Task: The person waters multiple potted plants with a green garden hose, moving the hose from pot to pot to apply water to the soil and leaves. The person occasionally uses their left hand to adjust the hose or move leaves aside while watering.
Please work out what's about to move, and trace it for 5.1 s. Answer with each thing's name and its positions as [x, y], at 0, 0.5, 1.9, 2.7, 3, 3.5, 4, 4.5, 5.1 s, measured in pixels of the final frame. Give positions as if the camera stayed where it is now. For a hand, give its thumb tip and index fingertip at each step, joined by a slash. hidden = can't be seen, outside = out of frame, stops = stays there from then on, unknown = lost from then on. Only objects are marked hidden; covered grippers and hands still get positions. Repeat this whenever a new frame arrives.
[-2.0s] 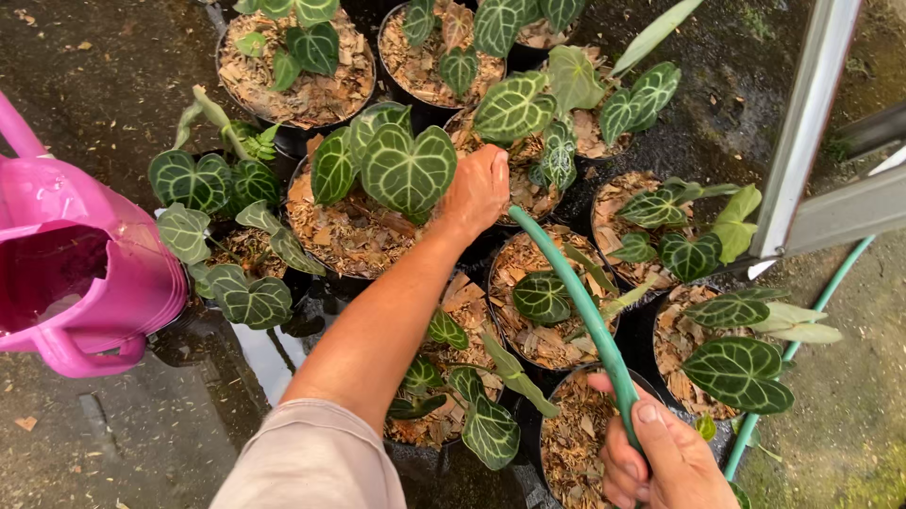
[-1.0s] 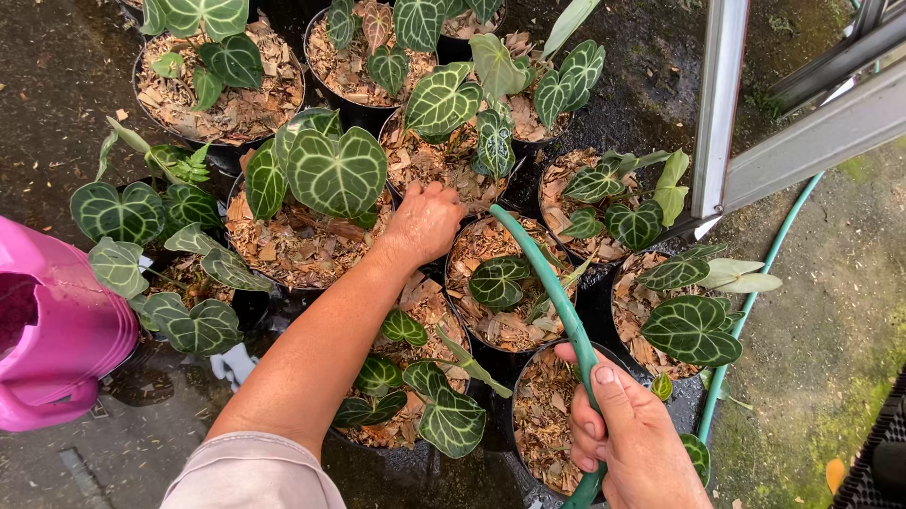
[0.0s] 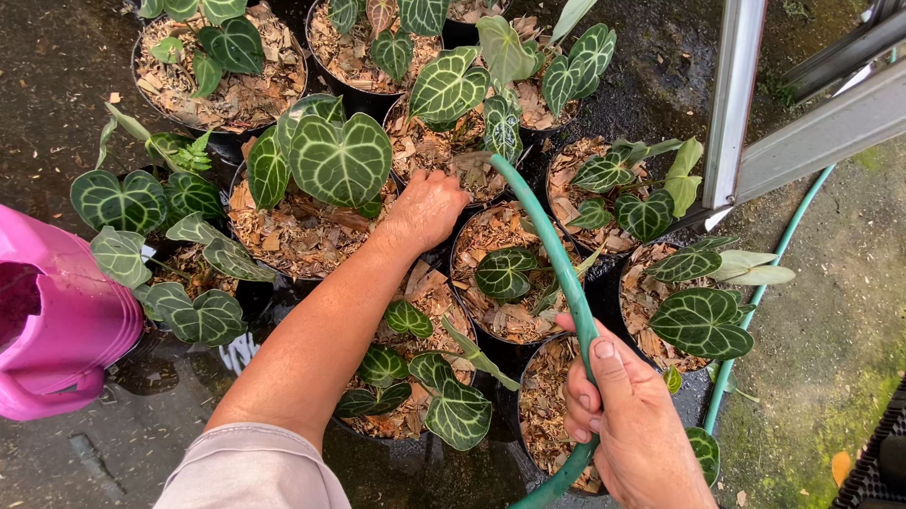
green garden hose: [579, 308] [578, 279] [642, 294] [646, 286] [647, 290] [641, 296] [635, 297] [629, 303] [620, 315]
left hand: [445, 210]/[457, 207] [439, 208]/[457, 203] [490, 218]/[485, 200] [490, 216]/[484, 213] [493, 215]/[487, 214] [489, 209]/[490, 211] [438, 222]/[457, 217] [437, 224]/[453, 214] [461, 226]/[462, 189]
right hand: [601, 338]/[558, 320] [595, 309]/[556, 292] [656, 320]/[613, 300] [663, 310]/[620, 297] [664, 309]/[617, 300] [658, 312]/[612, 305] [652, 317]/[608, 310] [647, 322]/[601, 315] [641, 333]/[596, 331]

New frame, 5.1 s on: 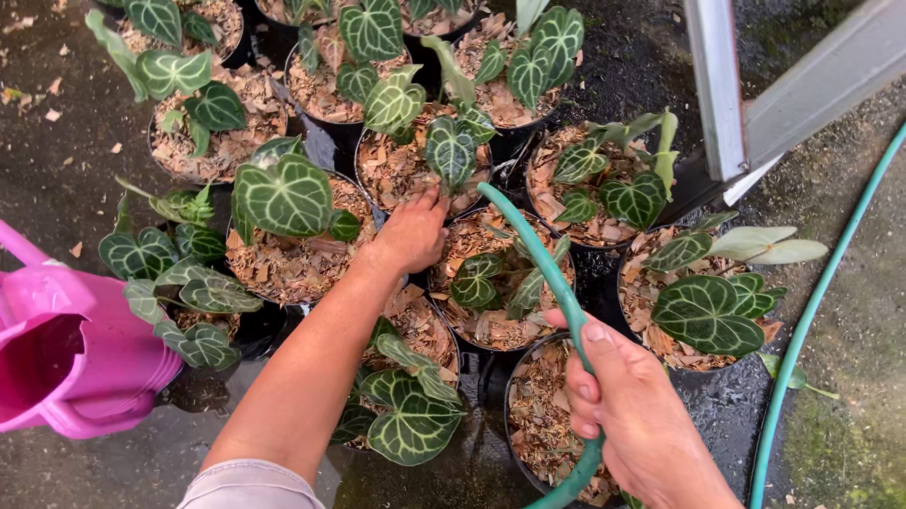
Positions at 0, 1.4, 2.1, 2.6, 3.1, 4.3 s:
green garden hose: [571, 308] [480, 312] [509, 316] [464, 274] [450, 266] [456, 275]
left hand: [442, 230]/[442, 192] [399, 216]/[408, 202] [395, 160]/[410, 156] [418, 189]/[430, 188] [401, 189]/[419, 177] [412, 189]/[427, 180]
right hand: [590, 326]/[550, 327] [496, 330]/[469, 329] [528, 350]/[497, 336] [466, 300]/[452, 279] [453, 293]/[439, 275] [456, 301]/[443, 281]

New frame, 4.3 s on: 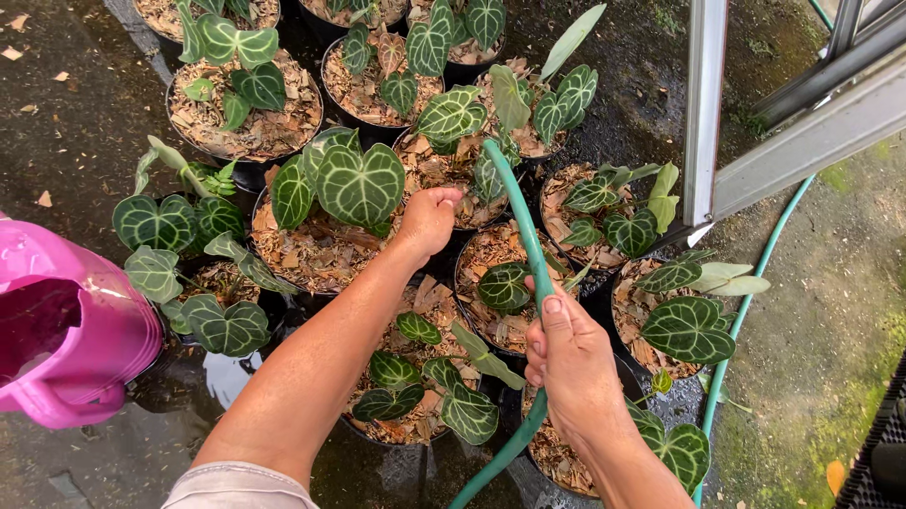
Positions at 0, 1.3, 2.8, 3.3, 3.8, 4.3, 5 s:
green garden hose: [542, 279] [527, 276] [507, 275] [540, 314] [585, 320] [600, 293] [625, 284]
left hand: [449, 203]/[460, 197] [445, 208]/[452, 203] [446, 211]/[452, 205] [444, 209]/[454, 209] [444, 217]/[450, 213] [446, 244]/[451, 229] [474, 210]/[478, 206]
right hand: [547, 299]/[522, 284] [535, 296]/[507, 282] [514, 292]/[488, 279] [555, 331]/[525, 327] [597, 343]/[566, 335] [610, 307]/[578, 301] [634, 306]/[602, 302]

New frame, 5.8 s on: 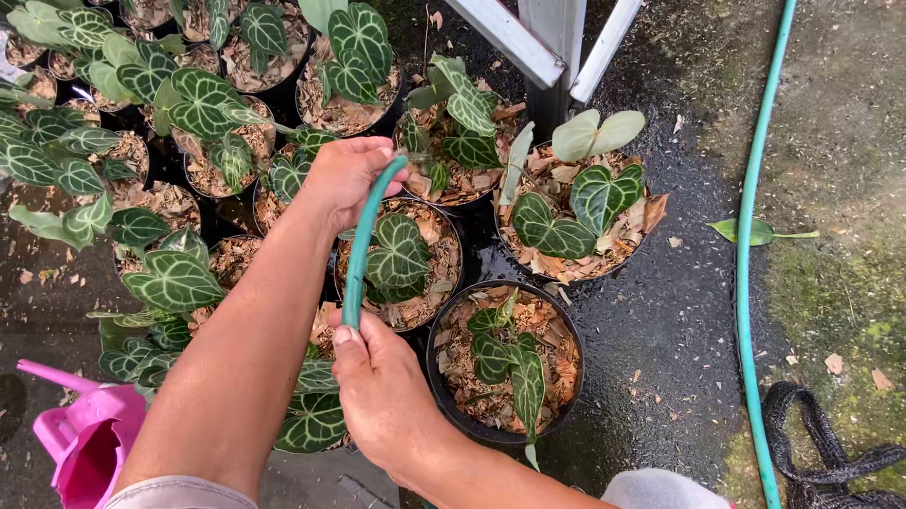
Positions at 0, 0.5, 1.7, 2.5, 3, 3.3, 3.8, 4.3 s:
green garden hose: [354, 290] [349, 281] [355, 273] [326, 259] [319, 222] [322, 203] [330, 197] [328, 193]
left hand: [388, 149]/[394, 144] [368, 151]/[376, 141] [312, 271]/[327, 247] [338, 326]/[328, 276] [327, 328]/[300, 265] [340, 329]/[318, 267] [357, 323]/[338, 263] [354, 319]/[339, 258]
right hand: [341, 332]/[323, 330] [339, 316]/[317, 324] [342, 301]/[321, 314] [318, 277]/[329, 281] [337, 233]/[346, 229] [340, 214]/[347, 210] [337, 207]/[345, 201] [332, 204]/[341, 198]

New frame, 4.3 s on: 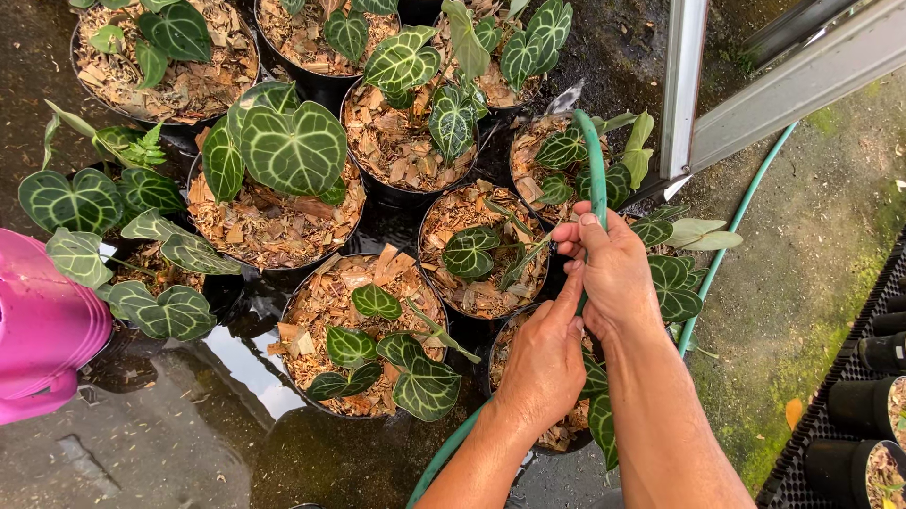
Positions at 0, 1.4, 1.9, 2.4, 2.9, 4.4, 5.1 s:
green garden hose: [599, 206] [622, 260] [609, 267] [610, 268] [597, 275] [592, 273] [590, 273]
left hand: [575, 325]/[572, 264] [590, 366]/[588, 305] [564, 368]/[564, 330] [566, 367]/[566, 333] [562, 371]/[559, 327] [566, 369]/[556, 314] [574, 368]/[562, 314]
right hand: [586, 214]/[573, 207] [603, 265]/[587, 254] [615, 277]/[598, 270] [615, 279]/[599, 275] [600, 280]/[585, 275] [586, 278]/[579, 253] [579, 278]/[577, 247]

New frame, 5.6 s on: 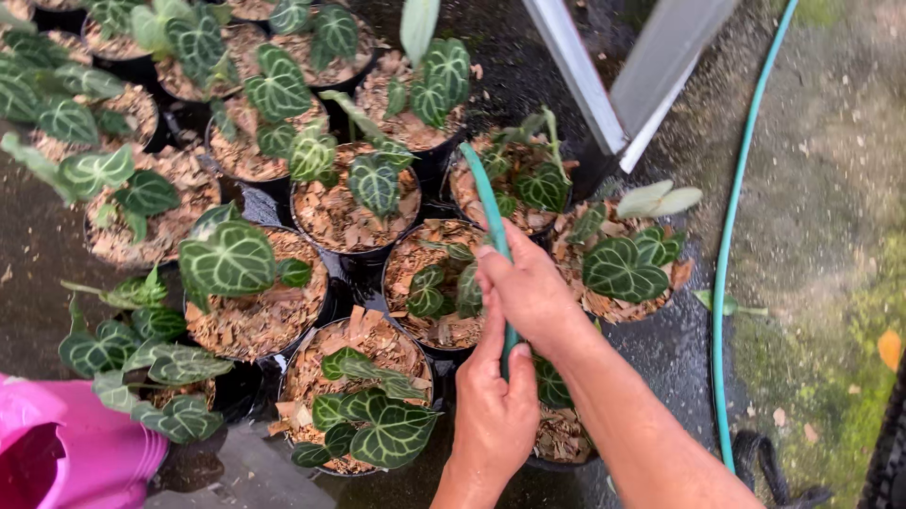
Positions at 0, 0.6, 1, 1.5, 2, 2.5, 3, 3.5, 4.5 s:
green garden hose: [498, 238] [442, 187] [457, 191] [459, 195] [450, 198] [433, 196] [446, 182] [451, 193] [443, 189]
left hand: [519, 343]/[494, 288] [475, 320]/[448, 260] [477, 317]/[455, 255] [484, 316]/[462, 256] [479, 319]/[458, 266] [464, 314]/[439, 255] [472, 299]/[463, 249] [470, 312]/[456, 260] [467, 309]/[446, 255]
right hand: [481, 252]/[474, 240] [445, 201]/[441, 192] [463, 206]/[454, 192] [460, 208]/[450, 188] [447, 209]/[437, 187] [434, 206]/[421, 185] [438, 197]/[429, 168] [442, 204]/[430, 181] [432, 201]/[425, 177]

